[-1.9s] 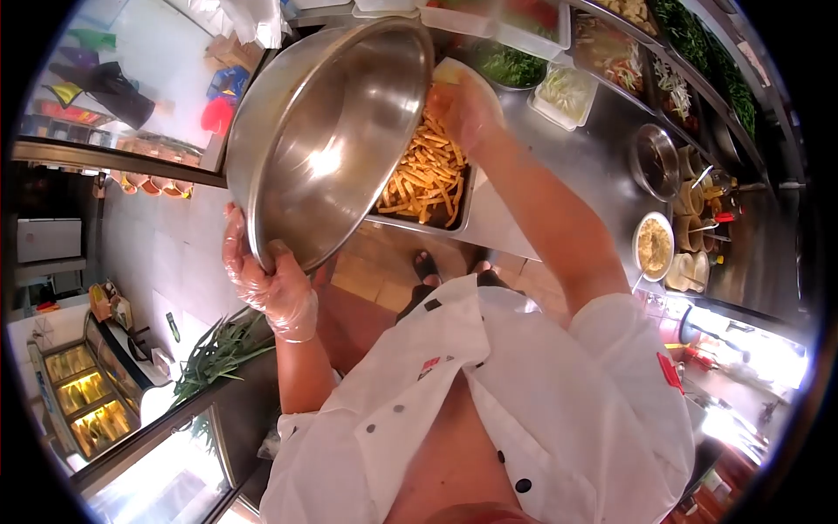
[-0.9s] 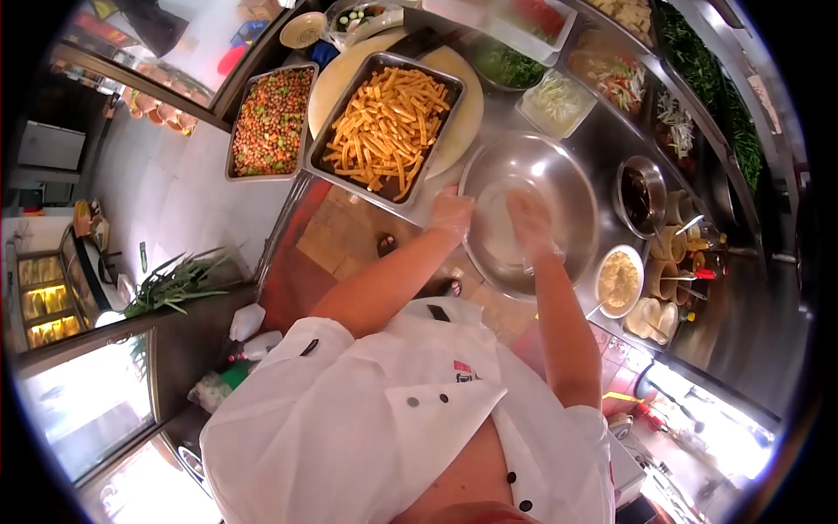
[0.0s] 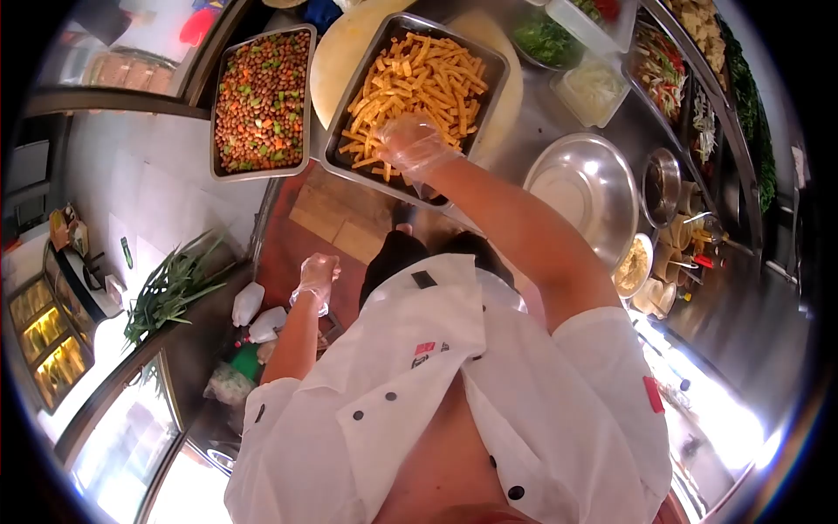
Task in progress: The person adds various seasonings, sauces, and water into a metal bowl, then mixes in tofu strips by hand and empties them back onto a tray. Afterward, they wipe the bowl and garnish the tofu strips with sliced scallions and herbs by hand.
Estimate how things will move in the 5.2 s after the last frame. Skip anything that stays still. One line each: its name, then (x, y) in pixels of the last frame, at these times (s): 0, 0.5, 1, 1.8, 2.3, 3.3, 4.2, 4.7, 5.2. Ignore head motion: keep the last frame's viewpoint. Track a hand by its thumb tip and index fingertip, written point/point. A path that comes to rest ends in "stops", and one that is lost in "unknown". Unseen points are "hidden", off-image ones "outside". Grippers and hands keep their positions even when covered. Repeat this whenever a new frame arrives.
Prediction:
large steel mixing bowl: (581, 203) (581, 203) (577, 214) (577, 216) (578, 219) (587, 224) stops
metal tray of tofu strips: (415, 107) (415, 107) (415, 119) (441, 94) stops
left hand: (336, 258)/(335, 264) (376, 183)/(377, 188) (375, 189)/(376, 194) (414, 184)/(417, 186) (574, 123)/(592, 103) (588, 99)/(586, 84) (596, 112)/(597, 91) (587, 102)/(592, 80) (594, 82)/(585, 72)
right hand: (384, 149)/(388, 145) (427, 161)/(429, 158) (596, 201)/(591, 203) (562, 235)/(585, 212) (567, 233)/(591, 210) (575, 236)/(597, 210) unknown

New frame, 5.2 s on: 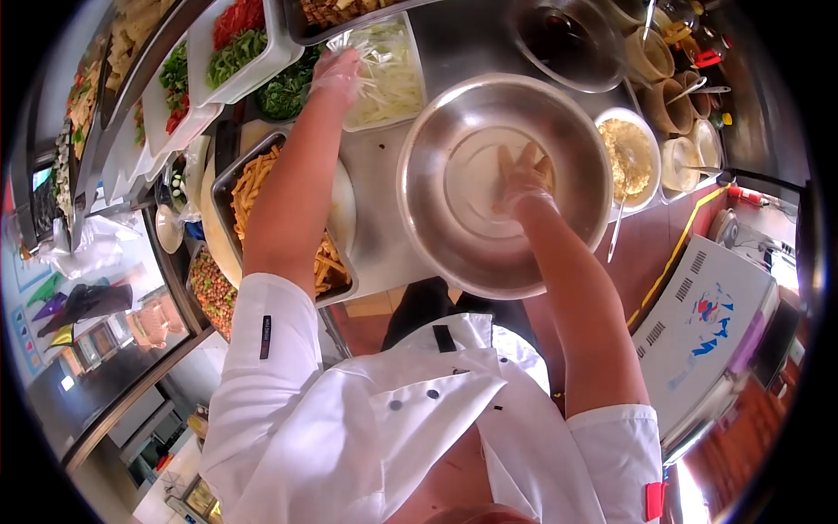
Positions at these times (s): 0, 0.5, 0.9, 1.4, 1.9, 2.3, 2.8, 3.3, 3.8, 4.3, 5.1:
large handful of sliced scallions: (347, 52) (221, 219) (233, 269) (227, 271) (234, 264) stops
small handful of sliced scallions: hidden hidden hidden hidden hidden hidden hidden hidden (379, 71) (346, 79) (257, 205)
left hand: (356, 52)/(347, 53) (239, 191)/(244, 184) (252, 259)/(249, 243) (230, 228)/(231, 210) (224, 228)/(223, 207) (228, 208)/(227, 195) (201, 236)/(203, 224) (230, 202)/(236, 190) (382, 87)/(386, 78) (322, 85)/(321, 79) (227, 242)/(228, 233)

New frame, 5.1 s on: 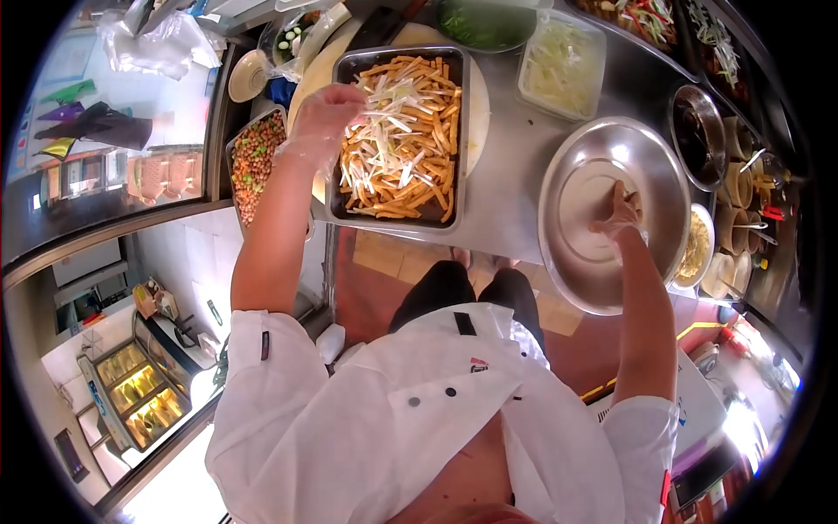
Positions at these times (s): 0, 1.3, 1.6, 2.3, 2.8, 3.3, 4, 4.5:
small handful of sliced scallions: (384, 100) hidden hidden (401, 101) stops
pinch of sliced scallions: hidden (563, 60) (503, 65) (380, 146) (394, 118) stops
left hand: (362, 108)/(367, 101) (560, 71)/(551, 64) (501, 63)/(495, 55) (368, 157)/(369, 148) (362, 123)/(367, 111) (388, 138)/(383, 135) (523, 108)/(516, 109) (543, 51)/(545, 56)

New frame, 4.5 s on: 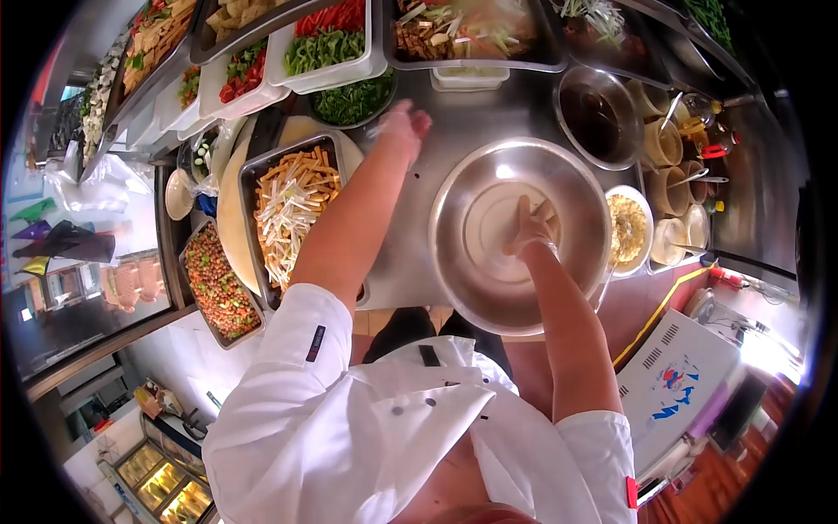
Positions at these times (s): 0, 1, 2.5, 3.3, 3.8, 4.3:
bunch of green herbs: hidden (393, 106) (374, 100) (259, 187) (274, 241) (277, 231)
left hand: (407, 104)/(411, 108) (410, 135)/(404, 100) (374, 93)/(363, 90) (244, 176)/(257, 169) (248, 225)/(258, 218) (272, 248)/(263, 221)

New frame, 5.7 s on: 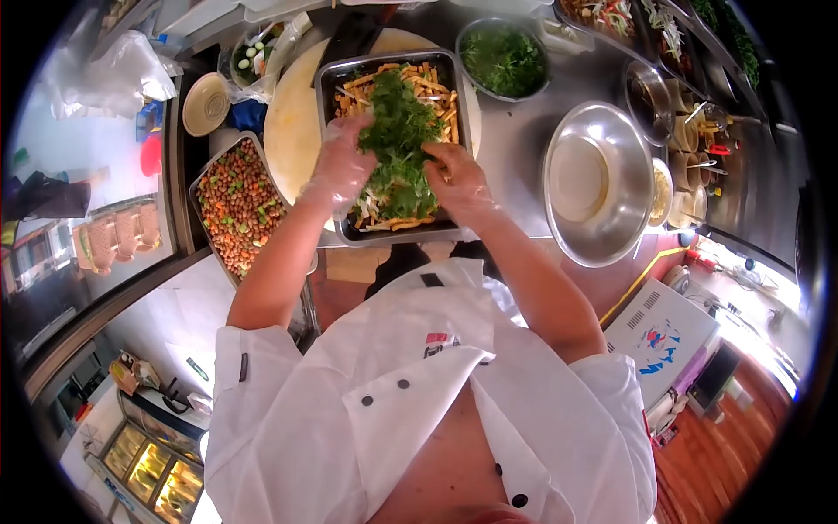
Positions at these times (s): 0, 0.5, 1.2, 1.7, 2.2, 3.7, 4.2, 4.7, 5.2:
left hand: (374, 150)/(372, 116) (366, 129)/(370, 100) (340, 140)/(345, 121) (334, 199)/(333, 184) (373, 195)/(373, 173) (421, 219)/(426, 205) (399, 199)/(400, 179) (347, 186)/(340, 169) (351, 229)/(349, 227)
right hand: (429, 169)/(427, 147) (402, 157)/(405, 125) (433, 138)/(429, 119) (454, 140)/(449, 127) (468, 152)/(465, 139) (491, 191)/(492, 178) (498, 192)/(497, 179) (500, 190)/(499, 179) (534, 207)/(532, 197)

